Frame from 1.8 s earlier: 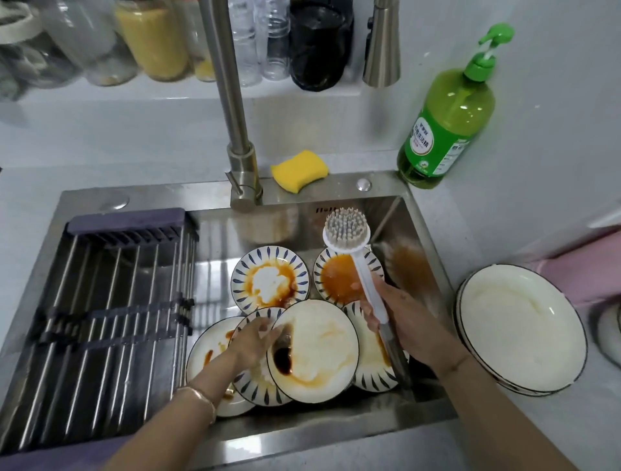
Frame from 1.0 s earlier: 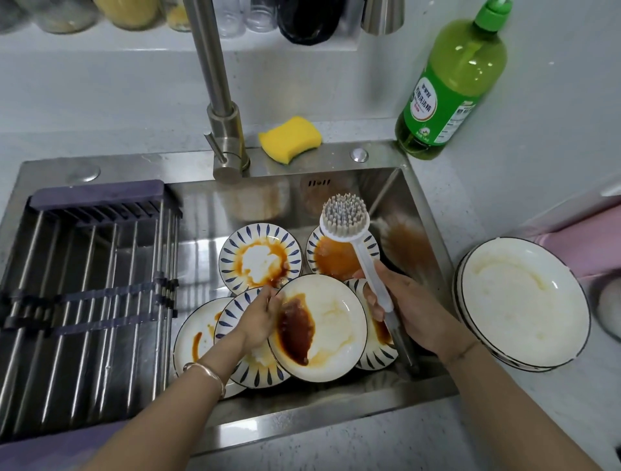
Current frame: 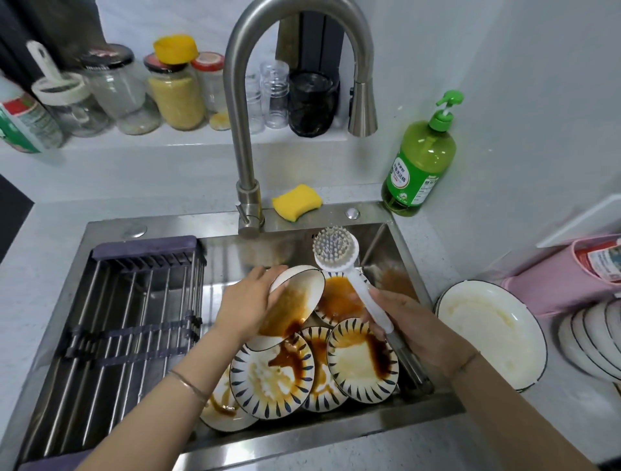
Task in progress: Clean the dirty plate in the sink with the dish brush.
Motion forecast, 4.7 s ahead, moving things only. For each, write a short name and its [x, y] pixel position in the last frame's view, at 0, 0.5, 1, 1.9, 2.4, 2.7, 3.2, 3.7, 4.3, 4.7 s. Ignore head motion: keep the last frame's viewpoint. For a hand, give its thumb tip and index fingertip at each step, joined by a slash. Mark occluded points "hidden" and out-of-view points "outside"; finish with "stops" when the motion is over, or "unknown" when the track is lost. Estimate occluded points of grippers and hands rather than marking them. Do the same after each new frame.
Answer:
white dish brush with metal handle: [374, 309] [369, 301] [374, 289] [383, 298] [365, 297] [373, 296] [346, 296] [351, 314] [392, 329] [398, 317]
white plate with black rim: [286, 307] [284, 296] [311, 278] [311, 283] [323, 288] [324, 284] [323, 271] [317, 272] [312, 280] [311, 288]
left hand: [289, 282]/[286, 266] [263, 261]/[272, 263] [257, 262]/[273, 264] [257, 264]/[272, 266] [269, 263]/[284, 267] [266, 266]/[287, 269] [261, 255]/[285, 263] [256, 248]/[273, 262] [254, 257]/[269, 259] [252, 264]/[270, 269]
right hand: [369, 288]/[348, 300] [365, 285]/[343, 293] [357, 284]/[342, 271] [352, 287]/[324, 264] [337, 284]/[308, 264] [342, 280]/[319, 254] [313, 281]/[296, 271] [315, 302]/[296, 292] [348, 318]/[328, 311] [369, 309]/[347, 289]

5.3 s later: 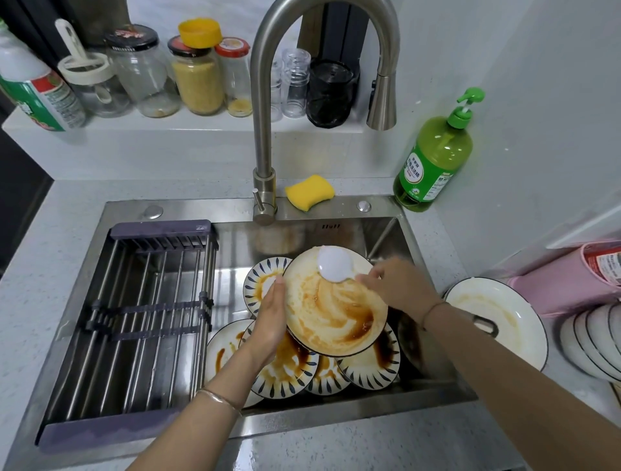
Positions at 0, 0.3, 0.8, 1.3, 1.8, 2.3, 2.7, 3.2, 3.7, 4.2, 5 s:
white dish brush with metal handle: [403, 292] [381, 298] [400, 286] [387, 291] [405, 286] [401, 307] [375, 318] [401, 310] [393, 290] [405, 294] [384, 302]
white plate with black rim: [335, 301] [336, 293] [336, 287] [331, 289] [320, 284] [308, 268] [312, 261] [312, 269] [330, 294] [315, 289] [311, 287]
left hand: [280, 273]/[303, 277] [279, 267]/[298, 270] [277, 264]/[303, 267] [277, 265]/[301, 269] [270, 253]/[280, 251] [266, 239]/[278, 236] [261, 238]/[280, 232] [259, 247]/[262, 239] [273, 270]/[298, 275] [259, 264]/[283, 267] [254, 265]/[278, 276]
right hand: [355, 272]/[370, 290] [338, 283]/[364, 301] [352, 262]/[373, 286] [344, 275]/[367, 293] [364, 264]/[383, 279] [354, 292]/[381, 305] [333, 305]/[348, 327] [348, 307]/[372, 324] [349, 264]/[368, 275] [354, 277]/[377, 291] [353, 268]/[363, 292]

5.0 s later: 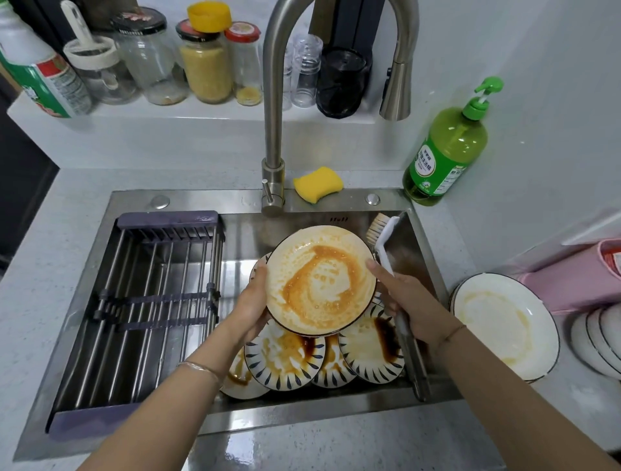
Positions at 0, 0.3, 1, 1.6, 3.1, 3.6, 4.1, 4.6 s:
white dish brush with metal handle: [396, 296] [396, 306] [407, 301] [389, 282] [396, 290] [399, 288] [384, 323] [409, 313]
white plate with black rim: [320, 280] [328, 283] [338, 261] [313, 282] [300, 266] [300, 251] [306, 240] [322, 232]
left hand: [263, 257]/[286, 269] [289, 257]/[282, 245] [329, 288]/[335, 246] [320, 281]/[310, 252] [291, 262]/[286, 239] [287, 246]/[282, 233] [293, 236]/[292, 233] [311, 230]/[309, 231]
right hand: [364, 262]/[374, 285] [362, 266]/[365, 279] [377, 251]/[366, 271] [353, 261]/[351, 267] [375, 265]/[375, 286] [375, 261]/[372, 282] [365, 300]/[361, 319] [391, 283]/[383, 297]

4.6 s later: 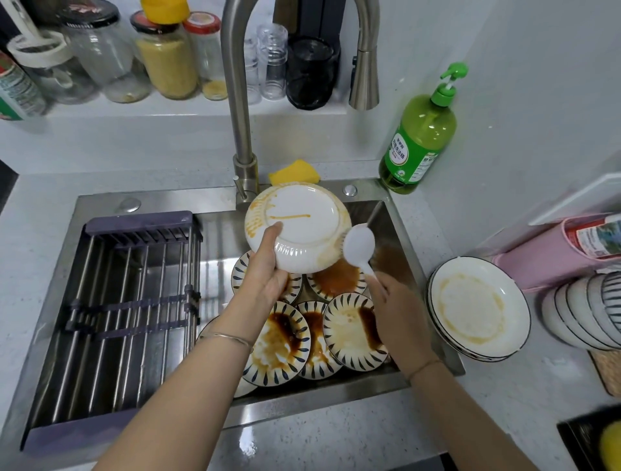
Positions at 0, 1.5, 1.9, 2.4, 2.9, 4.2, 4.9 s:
white dish brush with metal handle: [385, 301] [395, 266] [398, 268] [396, 292] [379, 312] [416, 264] [402, 296]
white plate with black rim: [298, 226] [313, 260] [313, 262] [303, 260] [306, 257] [314, 260] [302, 227]
left hand: [287, 225]/[286, 226] [280, 241]/[294, 245] [280, 240]/[295, 245] [270, 238]/[287, 242] [266, 237]/[288, 241] [285, 249]/[290, 246] [287, 227]/[285, 229]
right hand: [367, 273]/[361, 287] [352, 242]/[357, 259] [353, 240]/[358, 250] [352, 273]/[348, 263] [333, 286]/[343, 302] [388, 236]/[384, 253] [384, 267]/[376, 271]

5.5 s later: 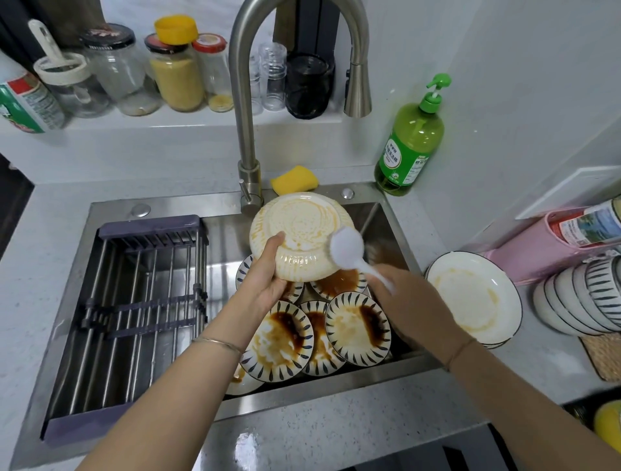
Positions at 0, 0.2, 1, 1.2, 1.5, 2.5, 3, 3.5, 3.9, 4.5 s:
white dish brush with metal handle: [398, 296] [414, 271] [413, 275] [447, 274] [510, 290] [541, 311] [556, 314] [440, 280] [382, 276] [397, 278]
white plate with black rim: [302, 236] [308, 245] [333, 254] [361, 264] [421, 269] [472, 293] [477, 293] stops
left hand: [290, 234]/[292, 237] [289, 242]/[294, 243] [289, 240]/[319, 257] [323, 258]/[335, 250] [381, 246]/[389, 222] [447, 238]/[455, 242] [450, 247]/[457, 250] [334, 259]/[336, 265] [324, 298]/[321, 308] [330, 303]/[329, 304]
right hand: [369, 269]/[365, 276] [392, 244]/[387, 260] [390, 215]/[387, 257] [415, 221]/[411, 252] [473, 259]/[475, 269] [504, 291]/[512, 291] [517, 296]/[522, 284] [408, 263]/[413, 275] [354, 261]/[354, 266] [372, 264]/[368, 269]

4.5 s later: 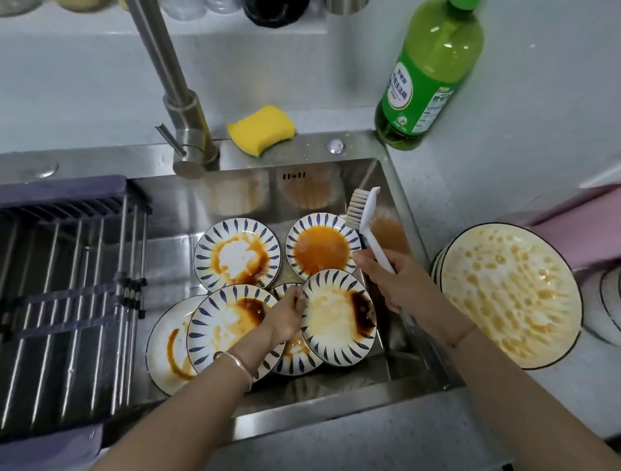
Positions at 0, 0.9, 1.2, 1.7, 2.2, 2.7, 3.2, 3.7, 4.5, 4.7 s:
white dish brush with metal handle: [393, 274] [367, 285] [365, 285] [352, 278] [371, 282] [329, 294] [326, 264] [320, 264] [331, 321] [325, 317]
blue-striped plate: [337, 317] [259, 286] [256, 255] [269, 253] [258, 256] [278, 263] [284, 262] [283, 260] [264, 245] [262, 247]
left hand: [308, 292]/[308, 291] [224, 248]/[243, 240] [186, 244]/[213, 237] [190, 231]/[214, 229] [177, 242]/[207, 237] [194, 247]/[223, 246] [196, 247]/[245, 250] [198, 241]/[242, 243] [176, 232]/[218, 234] [169, 225]/[200, 221]
right hand: [356, 255]/[353, 256] [338, 247]/[327, 267] [316, 263]/[326, 283] [294, 255]/[326, 280] [300, 272]/[332, 288] [262, 281]/[300, 300] [267, 233]/[293, 262] [266, 231]/[296, 262] [265, 306]/[292, 337] [262, 302]/[290, 332]

